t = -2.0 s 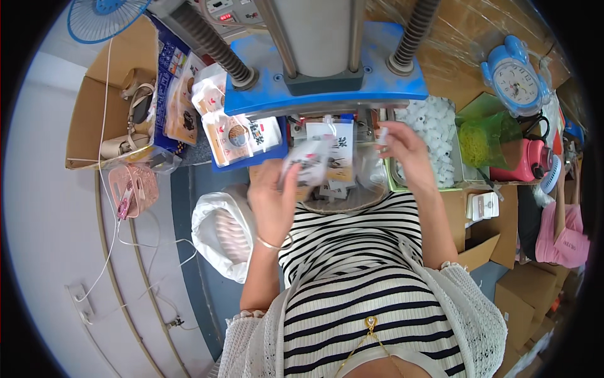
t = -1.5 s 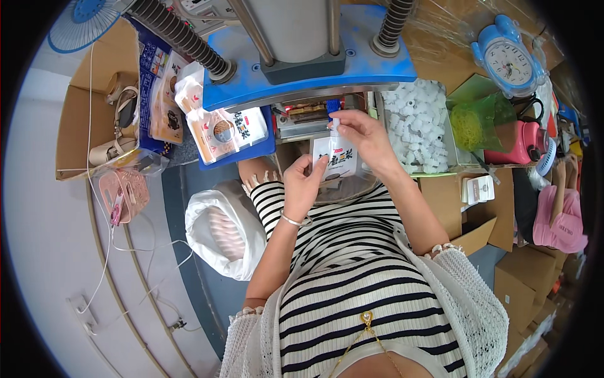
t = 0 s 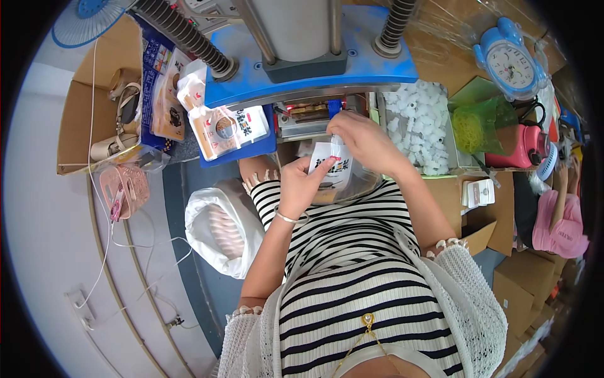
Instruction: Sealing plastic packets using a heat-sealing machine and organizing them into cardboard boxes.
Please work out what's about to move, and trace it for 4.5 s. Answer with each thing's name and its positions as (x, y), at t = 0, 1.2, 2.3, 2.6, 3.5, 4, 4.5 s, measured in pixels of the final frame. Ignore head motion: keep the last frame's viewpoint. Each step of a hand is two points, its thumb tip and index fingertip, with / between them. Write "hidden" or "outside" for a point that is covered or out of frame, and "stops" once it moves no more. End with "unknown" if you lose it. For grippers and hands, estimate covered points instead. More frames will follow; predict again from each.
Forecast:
printed spout pouch: (330, 170) (325, 136) hidden hidden hidden hidden hidden
printed spout pouch: (233, 128) (264, 148) (322, 135) (322, 135) hidden hidden hidden
printed spout pouch: hidden hidden (235, 128) (261, 142) (319, 145) (322, 138) hidden
printed spout pouch: hidden hidden hidden hidden (233, 130) (255, 143) (332, 162)
white plastic spout: hidden hidden hidden hidden hidden (381, 121) (333, 135)
left hand: (331, 162)/(329, 162) (270, 160)/(260, 158) (270, 132)/(252, 126) (265, 161)/(257, 157) (305, 133)/(299, 138) (264, 160)/(255, 158) (328, 158)/(326, 164)
right hand: (337, 132)/(332, 125) (373, 120)/(371, 113) (392, 120)/(393, 118) (385, 120)/(382, 118) (387, 132)/(391, 127) (384, 119)/(385, 115) (337, 127)/(329, 118)

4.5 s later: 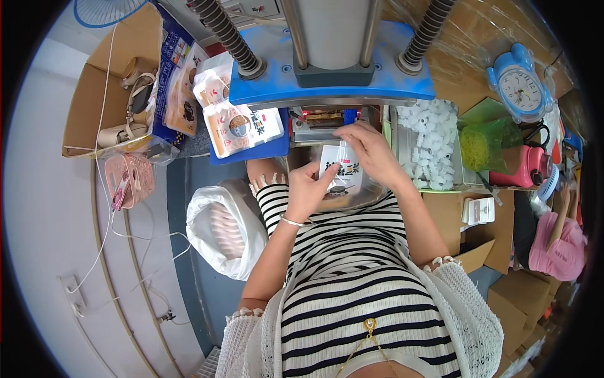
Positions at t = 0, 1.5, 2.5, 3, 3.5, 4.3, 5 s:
printed spout pouch: (247, 128) (341, 170) (329, 155) (334, 146) hidden hidden hidden
printed spout pouch: hidden (251, 140) (251, 140) (276, 153) (339, 175) (330, 147) hidden
printed spout pouch: hidden hidden hidden hidden (248, 129) (254, 136) (337, 176)
white plastic spout: hidden hidden hidden (393, 135) (344, 138) hidden hidden
white plastic spout: hidden hidden hidden hidden hidden (400, 128) (341, 132)
left hand: (336, 167)/(333, 172) (337, 167)/(332, 169) (320, 134)/(321, 143) (285, 161)/(273, 162) (334, 161)/(333, 162) (273, 158)/(264, 153) (332, 157)/(331, 162)
right hand: (348, 137)/(340, 128) (352, 137)/(344, 135) (408, 138)/(409, 129) (395, 134)/(391, 129) (355, 135)/(352, 130) (402, 138)/(403, 126) (361, 137)/(354, 130)

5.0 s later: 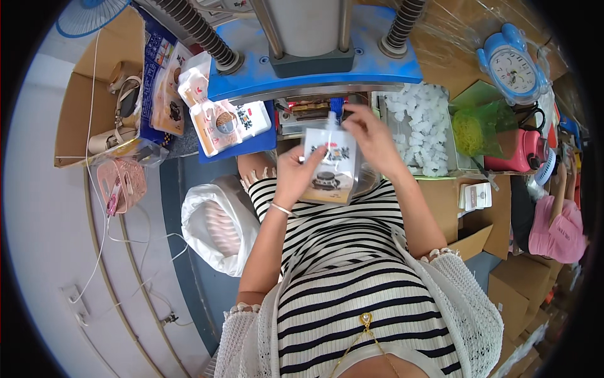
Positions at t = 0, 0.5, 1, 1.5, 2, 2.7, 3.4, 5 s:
printed spout pouch: (328, 165) (323, 130) (323, 130) hidden hidden hidden hidden hidden
printed spout pouch: (235, 122) (234, 124) (298, 154) (330, 164) (323, 148) (327, 133) hidden hidden
printed spout pouch: hidden hidden hidden (235, 123) (235, 123) (262, 134) hidden hidden
printed spout pouch: hidden hidden hidden hidden hidden hidden (246, 144) (322, 128)
white plastic spout: hidden hidden (375, 121) (349, 118) (318, 105) hidden hidden hidden
white plastic spout: hidden hidden hidden hidden hidden (370, 123) (341, 141) hidden
left hand: (323, 147)/(323, 151) (272, 125)/(258, 123) (290, 156)/(284, 156) (325, 157)/(322, 161) (316, 133)/(317, 140) (271, 154)/(259, 152) (268, 157)/(266, 144) (272, 142)/(257, 134)
right hand: (352, 125)/(344, 118) (396, 119)/(393, 105) (382, 121)/(376, 109) (350, 120)/(345, 110) (367, 113)/(367, 103) (374, 126)/(373, 116) (346, 142)/(338, 136) (391, 121)/(392, 117)

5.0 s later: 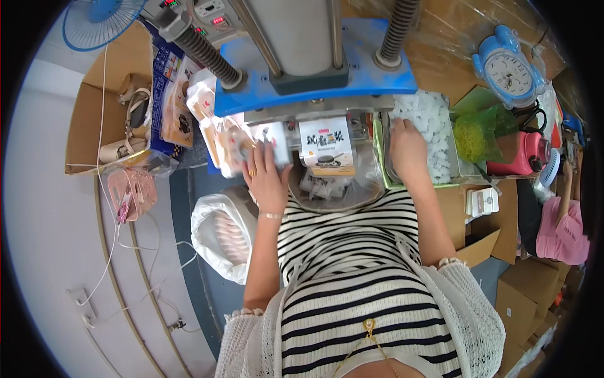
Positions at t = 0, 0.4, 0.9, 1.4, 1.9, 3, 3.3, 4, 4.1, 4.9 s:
printed spout pouch: (255, 147) (316, 173) (341, 173) (327, 156) (330, 147) hidden hidden hidden hidden hidden
printed spout pouch: hidden hidden (245, 136) (245, 136) (252, 139) (326, 149) (326, 149) hidden hidden hidden
printed spout pouch: hidden hidden hidden hidden hidden (246, 140) (259, 145) (329, 163) (326, 153) (327, 145)
white plastic spout: hidden (371, 137) (345, 136) hidden hidden hidden hidden hidden hidden hidden
white plastic spout: hidden hidden hidden hidden hidden hidden (389, 122) (325, 116) hidden hidden
left hand: (279, 152)/(264, 146) (306, 173)/(301, 171) (337, 170)/(337, 170) (319, 135)/(321, 138) (275, 160)/(264, 155) (301, 148)/(294, 146) (267, 165)/(258, 163) (320, 147)/(321, 154) (315, 140)/(316, 146) (264, 161)/(257, 161)
right hand: (394, 130)/(395, 125) (379, 140)/(372, 125) (348, 141)/(345, 128) (392, 128)/(393, 122) (389, 126)/(388, 116) (396, 132)/(396, 123) (388, 127)/(390, 119) (362, 127)/(364, 117) (387, 125)/(390, 120) (393, 136)/(395, 127)

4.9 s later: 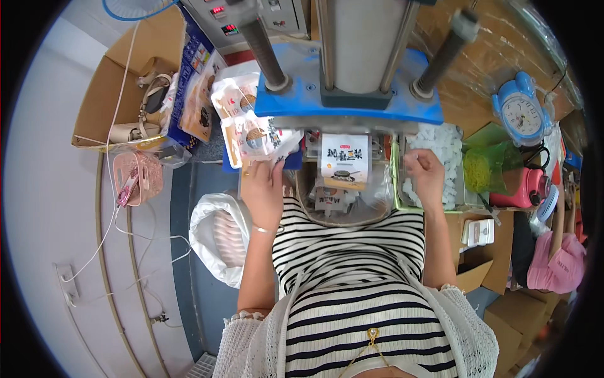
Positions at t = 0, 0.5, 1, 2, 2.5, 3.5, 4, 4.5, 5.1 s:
printed spout pouch: (267, 144) (352, 193) (365, 202) (345, 162) (345, 162) hidden hidden hidden hidden
printed spout pouch: hidden (269, 140) (269, 140) (269, 140) (277, 150) (341, 168) (348, 160) hidden hidden
printed spout pouch: hidden hidden hidden hidden hidden (270, 150) (324, 176) (356, 195) (347, 164)
white plastic spout: hidden hidden hidden hidden hidden hidden (382, 155) (361, 154) hidden
left hand: (281, 168)/(274, 168) (343, 187)/(343, 190) (362, 193)/(367, 195) (325, 157)/(314, 158) (282, 165)/(277, 160) (328, 161)/(321, 164) (321, 180)/(316, 178) (350, 180)/(348, 182) (293, 156)/(277, 141)
right hand: (407, 160)/(409, 152) (364, 155)/(361, 147) (359, 153)/(360, 141) (411, 164)/(409, 157) (403, 158)/(405, 145) (406, 152)/(409, 146) (392, 152)/(389, 147) (364, 157)/(361, 153) (409, 163)/(409, 156)

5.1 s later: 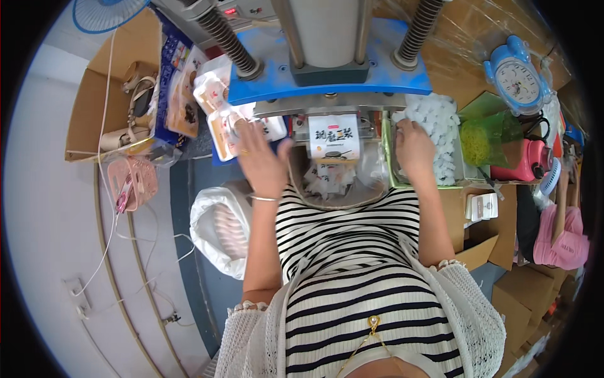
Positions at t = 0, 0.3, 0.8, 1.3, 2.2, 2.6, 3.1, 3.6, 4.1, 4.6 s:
printed spout pouch: (251, 130) (267, 143) (339, 166) (335, 155) (331, 134) hidden hidden hidden hidden hidden
printed spout pouch: hidden hidden (257, 134) (257, 134) (337, 170) (347, 179) (337, 166) (334, 153) (334, 153) hidden
printed spout pouch: hidden hidden hidden hidden (253, 130) (253, 130) (253, 130) (252, 133) (276, 144) (352, 179)
white plastic spout: hidden hidden hidden hidden hidden (351, 138) (336, 122) hidden hidden hidden
left hand: (282, 143)/(265, 130) (283, 152)/(275, 145) (337, 170)/(332, 173) (324, 141)/(327, 148) (335, 175)/(329, 175) (344, 172)/(344, 174) (332, 152)/(334, 155) (279, 141)/(264, 129) (275, 158)/(270, 159) (347, 165)/(344, 168)
right hand: (403, 141)/(403, 133) (407, 130)/(405, 124) (360, 131)/(352, 127) (392, 116)/(392, 110) (363, 140)/(358, 134) (346, 141)/(346, 135) (363, 132)/(364, 123) (400, 131)/(397, 122) (407, 137)/(404, 127) (349, 140)/(345, 134)

